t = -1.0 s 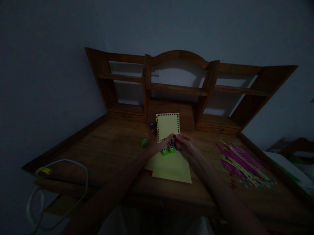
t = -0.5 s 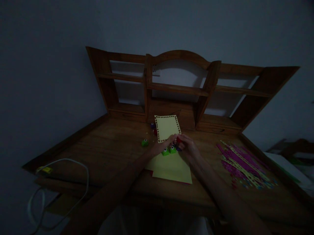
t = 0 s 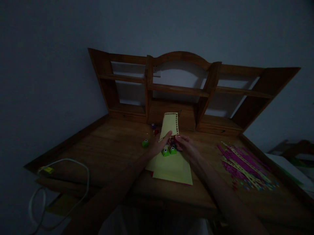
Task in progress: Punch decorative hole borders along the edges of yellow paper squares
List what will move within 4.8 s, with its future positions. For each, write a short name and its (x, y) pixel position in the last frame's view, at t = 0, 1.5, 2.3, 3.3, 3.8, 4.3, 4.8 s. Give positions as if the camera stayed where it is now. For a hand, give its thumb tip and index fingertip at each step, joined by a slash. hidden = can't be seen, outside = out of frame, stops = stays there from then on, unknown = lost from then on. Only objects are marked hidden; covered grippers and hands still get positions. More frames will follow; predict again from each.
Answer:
yellow paper square with punched border: hidden (169, 126) (169, 120) (179, 145) (179, 145) (186, 149) (194, 154)
red craft punch: (178, 140) (188, 139) (197, 135) (207, 150) (211, 157) stops
right hand: (176, 137)/(175, 139) (179, 137)/(179, 136) (192, 131)/(192, 133) unknown

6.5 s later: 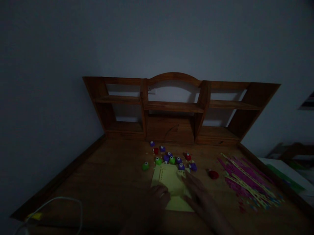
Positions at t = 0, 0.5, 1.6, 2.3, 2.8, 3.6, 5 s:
left hand: (167, 203)/(171, 198) (174, 205)/(176, 203) (173, 195)/(174, 199) (172, 193)/(172, 190) (174, 195)/(171, 191) (172, 223)/(186, 203) (175, 234)/(184, 208)
right hand: (188, 197)/(183, 179) (189, 202)/(183, 203) (185, 194)/(186, 197) (190, 209)/(176, 193) (190, 216)/(182, 192) (199, 216)/(192, 196) (195, 219)/(184, 201)

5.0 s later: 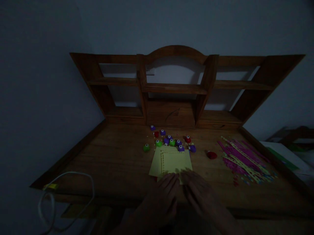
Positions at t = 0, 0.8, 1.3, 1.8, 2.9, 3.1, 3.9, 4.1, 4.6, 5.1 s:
left hand: (173, 202)/(181, 182) (150, 201)/(161, 183) (172, 208)/(181, 186) (157, 204)/(168, 187) (163, 165)/(165, 165) (165, 166)/(164, 165) stops
right hand: (191, 191)/(182, 177) (200, 193)/(190, 179) (192, 195)/(180, 182) (203, 193)/(195, 179) (169, 172)/(167, 166) (166, 172)/(164, 169) (163, 174)/(164, 173) (164, 177)/(164, 172) (164, 175)/(165, 170) (165, 175)/(166, 171)

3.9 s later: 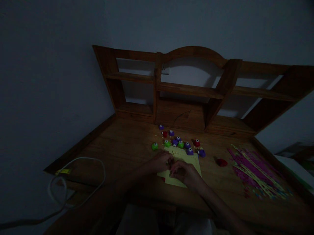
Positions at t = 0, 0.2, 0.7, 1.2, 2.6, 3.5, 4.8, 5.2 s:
yellow paper square with punched border: (181, 166) (181, 165) (181, 166) (181, 165) (180, 164) (178, 164) (175, 166) (175, 166)
narrow punched yellow paper strip: hidden hidden hidden hidden (173, 169) (175, 176) (179, 177) (182, 185)
left hand: (171, 168)/(171, 165) (171, 167)/(171, 165) (171, 168)/(171, 165) (171, 168)/(171, 165) (173, 170)/(173, 165) (173, 177)/(173, 165) (180, 177)/(173, 165) (182, 179)/(173, 165)
right hand: (171, 175)/(173, 174) (173, 178)/(173, 173) (173, 176)/(174, 171) (173, 176)/(174, 172) (176, 177)/(176, 173) (179, 179)/(181, 176) (187, 180)/(186, 175) (191, 186)/(189, 181)

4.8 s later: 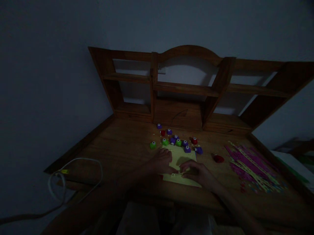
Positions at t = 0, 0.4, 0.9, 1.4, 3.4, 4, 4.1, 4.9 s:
yellow paper square with punched border: (173, 163) (173, 163) (172, 164) (172, 164) (181, 162) (192, 178) (192, 175) (180, 162)
narrow punched yellow paper strip: (176, 174) (179, 181) (178, 179) (180, 175) (262, 180) hidden hidden hidden
left hand: (178, 174)/(171, 163) (179, 176)/(171, 162) (183, 175)/(172, 159) (183, 175)/(172, 160) (178, 174)/(183, 170) (185, 165)/(183, 161) (184, 164)/(182, 160) (177, 176)/(178, 176)
right hand: (184, 176)/(184, 172) (188, 182)/(187, 178) (189, 179)/(189, 177) (192, 178)/(191, 175) (259, 177)/(257, 171) (206, 161)/(200, 161) (203, 159)/(200, 161) (184, 176)/(182, 177)

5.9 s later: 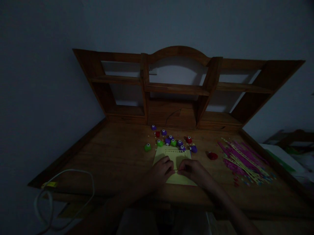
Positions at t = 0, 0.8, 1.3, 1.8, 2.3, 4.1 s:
left hand: (175, 172)/(173, 173) (175, 175)/(173, 167) (171, 173)/(171, 164) (163, 191)/(172, 182) (174, 174)/(172, 172) unknown
right hand: (180, 172)/(180, 172) (180, 173)/(182, 167) (188, 176)/(190, 167) (194, 180)/(186, 171) (180, 174)/(182, 172) (179, 173)/(180, 171)

